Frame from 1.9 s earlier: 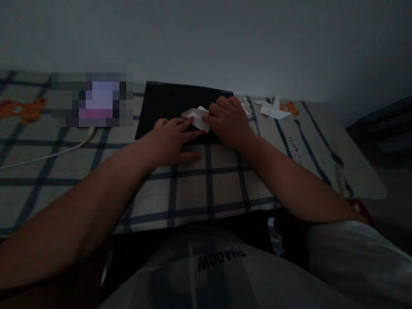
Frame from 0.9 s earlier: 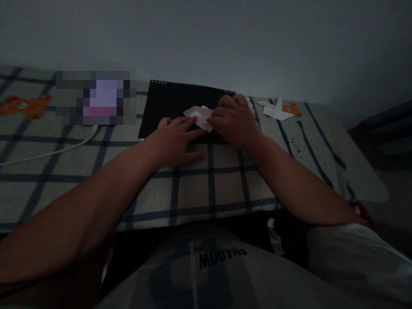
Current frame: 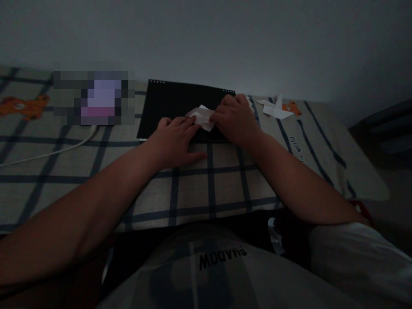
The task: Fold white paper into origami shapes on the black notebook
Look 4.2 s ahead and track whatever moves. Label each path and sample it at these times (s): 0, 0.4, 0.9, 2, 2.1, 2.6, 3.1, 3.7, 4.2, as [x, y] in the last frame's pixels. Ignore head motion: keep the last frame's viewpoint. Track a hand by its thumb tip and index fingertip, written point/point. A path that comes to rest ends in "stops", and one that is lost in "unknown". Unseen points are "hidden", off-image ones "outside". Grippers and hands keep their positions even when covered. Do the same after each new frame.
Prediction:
right hand: [211, 119]/[212, 124] [210, 121]/[211, 126] [206, 124]/[208, 129] [212, 128]/[208, 132] [212, 128]/[208, 132] [213, 129]/[208, 133] [215, 130]/[210, 134] stops

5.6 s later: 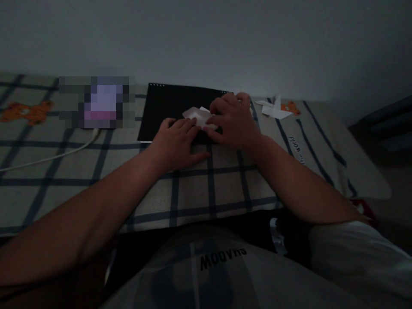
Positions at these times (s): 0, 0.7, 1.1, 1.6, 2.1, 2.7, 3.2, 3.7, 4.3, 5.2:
white origami paper: [200, 118] [203, 122] [202, 123] [203, 124] [204, 123] [204, 123] [204, 122] [209, 129] [216, 136] [212, 139]
left hand: [206, 151]/[203, 127] [204, 151]/[203, 128] [203, 150]/[203, 129] [203, 149]/[203, 128] [203, 148]/[204, 130] [204, 149]/[203, 130] [205, 150]/[204, 130] [202, 152]/[204, 133] [203, 160]/[208, 140] [201, 156]/[211, 137]
right hand: [204, 126]/[205, 122] [208, 124]/[202, 119] [208, 124]/[199, 120] [206, 128]/[199, 121] [209, 129]/[201, 124] [210, 131]/[203, 125] [212, 143]/[204, 127] [209, 125]/[207, 127] [213, 125]/[209, 129] [209, 127]/[201, 118]

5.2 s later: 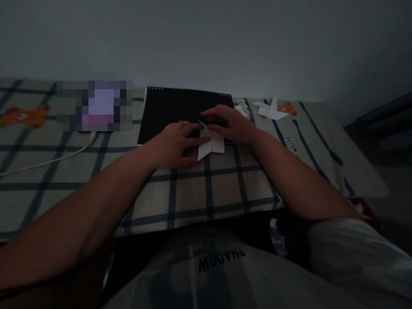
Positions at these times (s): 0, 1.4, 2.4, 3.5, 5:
white origami paper: [210, 141] [196, 125] [195, 123] [193, 122] [191, 120]
left hand: [199, 158]/[209, 139] [201, 154]/[203, 130] [201, 154]/[203, 134] [201, 157]/[205, 133] [197, 154]/[203, 126]
right hand: [206, 129]/[199, 120] [210, 132]/[213, 132] [206, 132]/[214, 133] [206, 132]/[201, 131] [197, 130]/[198, 129]

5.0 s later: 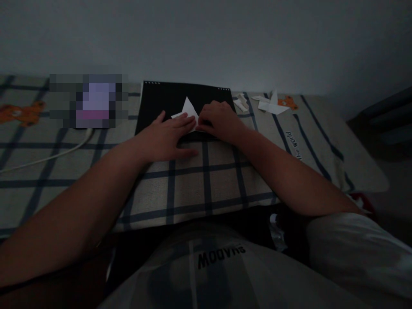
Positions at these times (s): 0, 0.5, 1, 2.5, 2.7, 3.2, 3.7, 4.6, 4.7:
white origami paper: [189, 116] [188, 116] [190, 117] [192, 124] [192, 124] [193, 124] [192, 121] [190, 114] [190, 114]
left hand: [195, 150]/[201, 122] [196, 151]/[201, 121] [195, 151]/[199, 131] [189, 131]/[194, 126] [189, 131]/[193, 125] [188, 130]/[192, 126] [190, 131]/[194, 127] [192, 141]/[197, 128] [193, 142]/[197, 129]
right hand: [194, 126]/[196, 125] [198, 130]/[196, 128] [207, 136]/[204, 137] [202, 124]/[201, 125] [200, 123]/[197, 126] [207, 127]/[204, 128] [207, 127]/[202, 129] stops

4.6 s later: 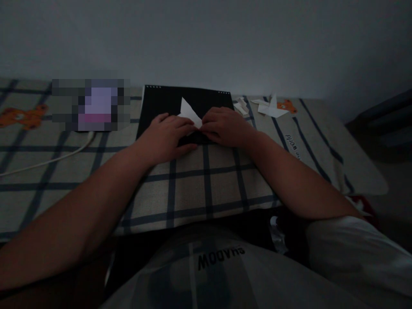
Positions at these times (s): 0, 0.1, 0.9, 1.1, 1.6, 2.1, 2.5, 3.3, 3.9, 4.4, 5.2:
white origami paper: [191, 117] [191, 117] [192, 119] [193, 119] [192, 118] [193, 118] [193, 115] [194, 117] [194, 117] [197, 125] [200, 130]
left hand: [193, 143]/[198, 130] [194, 144]/[198, 132] [195, 145]/[197, 132] [195, 145]/[197, 132] [195, 145]/[198, 131] [196, 151]/[203, 131] [197, 152]/[206, 127] [195, 134]/[198, 114] [193, 141]/[196, 123] [194, 144]/[197, 130] [197, 148]/[202, 130]
right hand: [204, 131]/[198, 133] [205, 131]/[201, 134] [213, 133]/[212, 134] [214, 133]/[213, 135] [206, 125]/[207, 125] [203, 129]/[201, 124] [203, 122]/[199, 118] [204, 124]/[196, 127] [201, 133]/[189, 122] [202, 132]/[198, 130] [207, 132]/[200, 128]

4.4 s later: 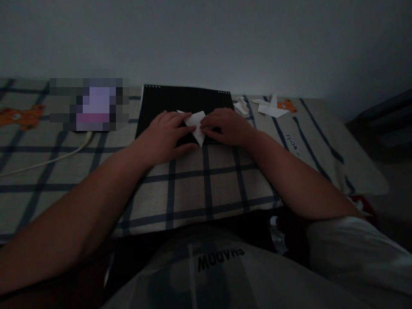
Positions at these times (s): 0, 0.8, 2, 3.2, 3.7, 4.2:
white origami paper: [196, 125] [200, 130] [202, 128] [203, 130] stops
right hand: [202, 132]/[198, 130] [207, 132]/[199, 128] [212, 126]/[205, 128] [209, 128]/[202, 128] stops

